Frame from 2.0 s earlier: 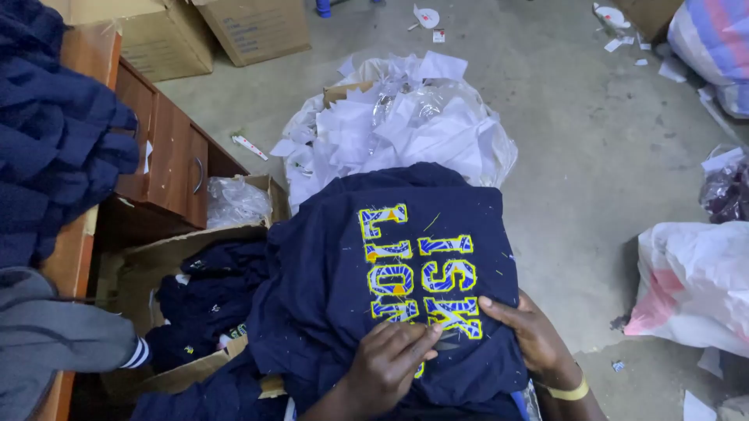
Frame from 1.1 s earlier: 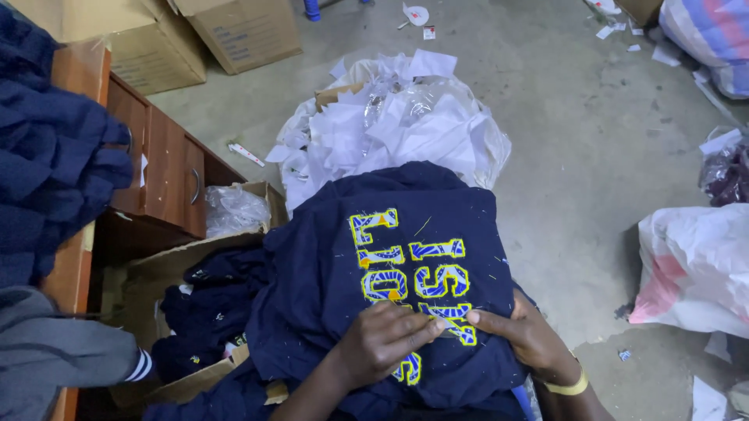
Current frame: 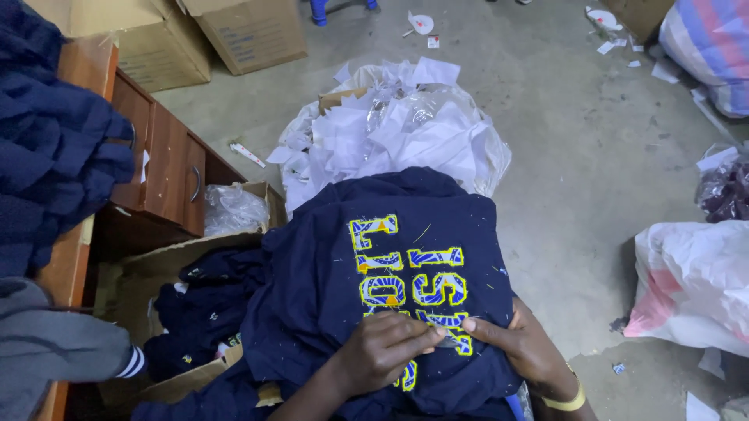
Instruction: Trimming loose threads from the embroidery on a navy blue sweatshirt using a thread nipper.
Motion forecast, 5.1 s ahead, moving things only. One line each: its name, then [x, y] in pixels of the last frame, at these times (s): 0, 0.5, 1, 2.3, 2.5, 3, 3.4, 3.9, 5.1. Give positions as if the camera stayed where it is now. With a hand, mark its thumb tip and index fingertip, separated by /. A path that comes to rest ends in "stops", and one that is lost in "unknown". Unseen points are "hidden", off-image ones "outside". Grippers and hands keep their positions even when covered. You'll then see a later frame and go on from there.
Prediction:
purple-handled thread nipper: [442, 340] [451, 361] [463, 364] [382, 330] [387, 347] [370, 353] [370, 353] [367, 348] [405, 402]
left hand: [430, 344]/[443, 333] [448, 363]/[451, 341] [457, 371]/[466, 349] [388, 338]/[375, 314] [388, 348]/[374, 327] [376, 357]/[356, 340] [380, 355]/[361, 336] [377, 351]/[359, 339] [412, 404]/[424, 385]
right hand: [462, 321]/[448, 289] [473, 319]/[462, 291] [484, 294]/[465, 268] [444, 300]/[417, 290] [453, 302]/[420, 295] [467, 313]/[451, 297] [460, 317]/[452, 308] [465, 310]/[462, 303] [443, 314]/[435, 282]

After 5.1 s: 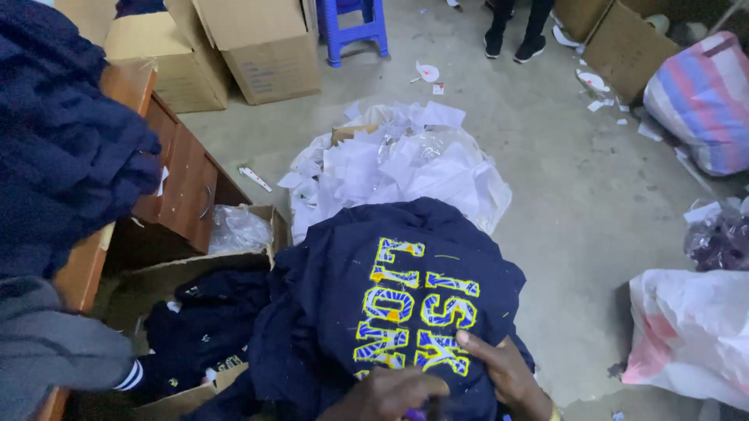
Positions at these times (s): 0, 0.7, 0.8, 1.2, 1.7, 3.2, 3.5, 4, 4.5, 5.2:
navy sweatshirt with ISK LIONS embroidery: [404, 304] [402, 298] [401, 295] [400, 300] [401, 303] [402, 302] [402, 284] [397, 282] [390, 287] [389, 292]
purple-handled thread nipper: [426, 410] [408, 337] [404, 340] [409, 339] [412, 340] [443, 353] [465, 395] [437, 384] [429, 367] [423, 361]
left hand: [434, 413]/[444, 396] [413, 350]/[405, 307] [404, 351]/[403, 315] [398, 348]/[408, 325] [403, 348]/[413, 321] [421, 363]/[443, 352] [467, 404]/[462, 366] [430, 394]/[441, 366] [432, 379]/[416, 350] [421, 379]/[417, 347]
right hand: [457, 333]/[448, 304] [451, 329]/[448, 305] [453, 362]/[451, 323] [458, 368]/[457, 327] [448, 342]/[449, 304] [465, 316]/[454, 287] [464, 294]/[461, 282] [444, 314]/[450, 279] [446, 315]/[485, 287] [449, 329]/[507, 316]

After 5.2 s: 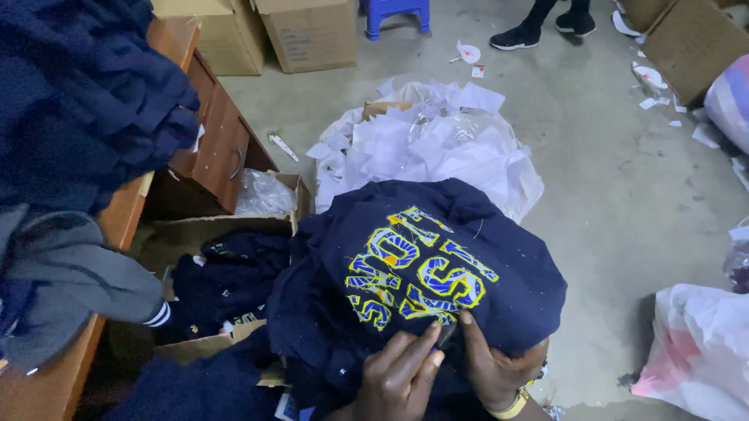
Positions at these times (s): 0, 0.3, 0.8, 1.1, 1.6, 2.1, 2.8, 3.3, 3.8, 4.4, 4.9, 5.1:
navy sweatshirt with ISK LIONS embroidery: [412, 269] [409, 265] [418, 274] [415, 278] [419, 278] [420, 279] [415, 285] [417, 284] [414, 287] [421, 299] [418, 296] [425, 291]
purple-handled thread nipper: [441, 338] [425, 339] [426, 328] [430, 326] [437, 322] [436, 331] [458, 353] [464, 351] [461, 351] [444, 330] [419, 304] [412, 301]
left hand: [437, 354]/[437, 324] [426, 350]/[419, 319] [444, 334]/[448, 315] [444, 333]/[449, 311] [430, 327]/[440, 310] [443, 338]/[447, 321] [459, 361]/[444, 338] [465, 360]/[453, 341] [459, 357]/[451, 344] [444, 340]/[444, 315] [416, 311]/[414, 291] [409, 309]/[410, 292]
right hand: [468, 312]/[531, 307] [468, 326]/[480, 291] [500, 308]/[497, 268] [498, 313]/[506, 279] [495, 343]/[502, 315] [490, 305]/[509, 269] [478, 336]/[504, 300] [481, 341]/[504, 298] [476, 342]/[502, 299] [504, 336]/[475, 310] [485, 351]/[466, 303] [496, 340]/[470, 296]

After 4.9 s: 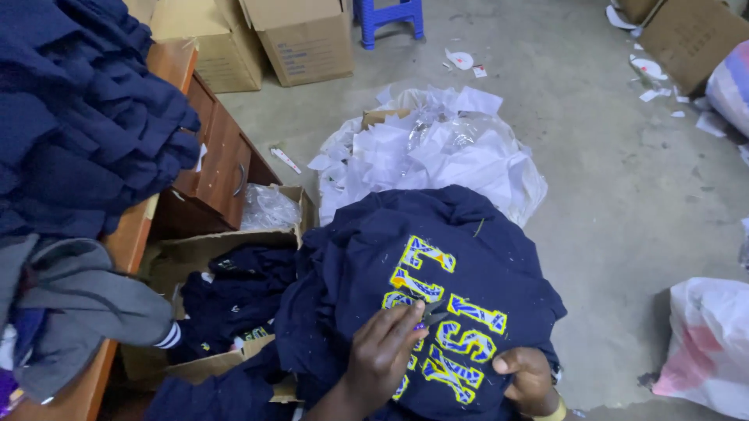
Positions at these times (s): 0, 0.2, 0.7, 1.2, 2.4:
navy sweatshirt with ISK LIONS embroidery: [426, 310] [432, 304] [433, 310] [443, 314] [439, 316]
right hand: [496, 364]/[475, 314] [507, 353]/[478, 308] [496, 338]/[486, 320] [502, 360]/[498, 340] [481, 342]/[459, 335]

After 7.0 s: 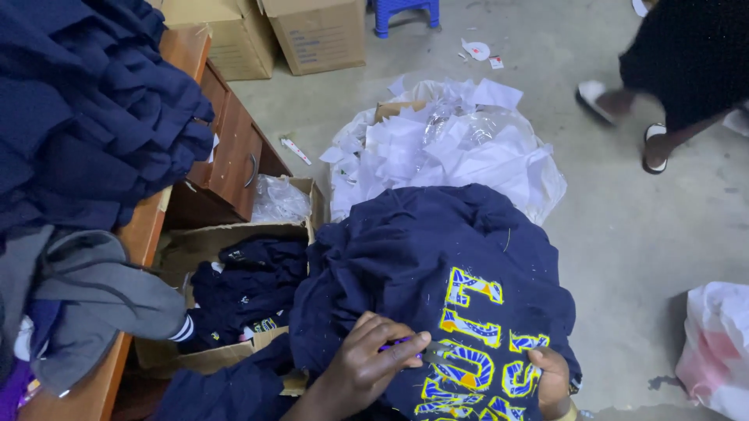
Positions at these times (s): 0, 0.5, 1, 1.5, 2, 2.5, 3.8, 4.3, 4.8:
purple-handled thread nipper: [426, 350] [436, 348] [434, 344] [441, 344] [434, 343] [459, 375] [437, 338] [435, 337] [431, 330]
left hand: [420, 353]/[426, 335] [430, 353]/[438, 334] [426, 346]/[438, 334] [440, 358]/[453, 340] [428, 347]/[444, 338] [451, 393]/[473, 363] [430, 344]/[439, 324] [431, 347]/[442, 320] [425, 343]/[437, 321]

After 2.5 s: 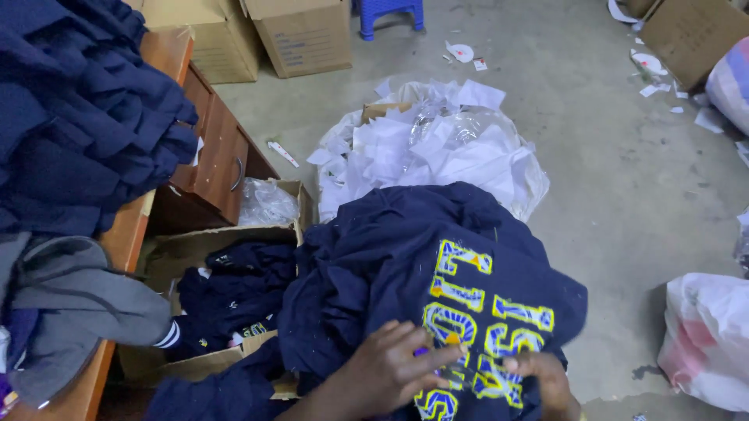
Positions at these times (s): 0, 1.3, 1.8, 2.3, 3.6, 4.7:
navy sweatshirt with ISK LIONS embroidery: [449, 304] hidden hidden hidden [434, 302] [434, 303]
purple-handled thread nipper: [448, 364] [426, 328] [423, 328] [419, 321] [424, 336] [424, 337]
left hand: [441, 382]/[461, 351] [419, 335]/[427, 314] [420, 337]/[430, 310] [414, 334]/[425, 311] [426, 350]/[422, 322] [426, 348]/[422, 323]

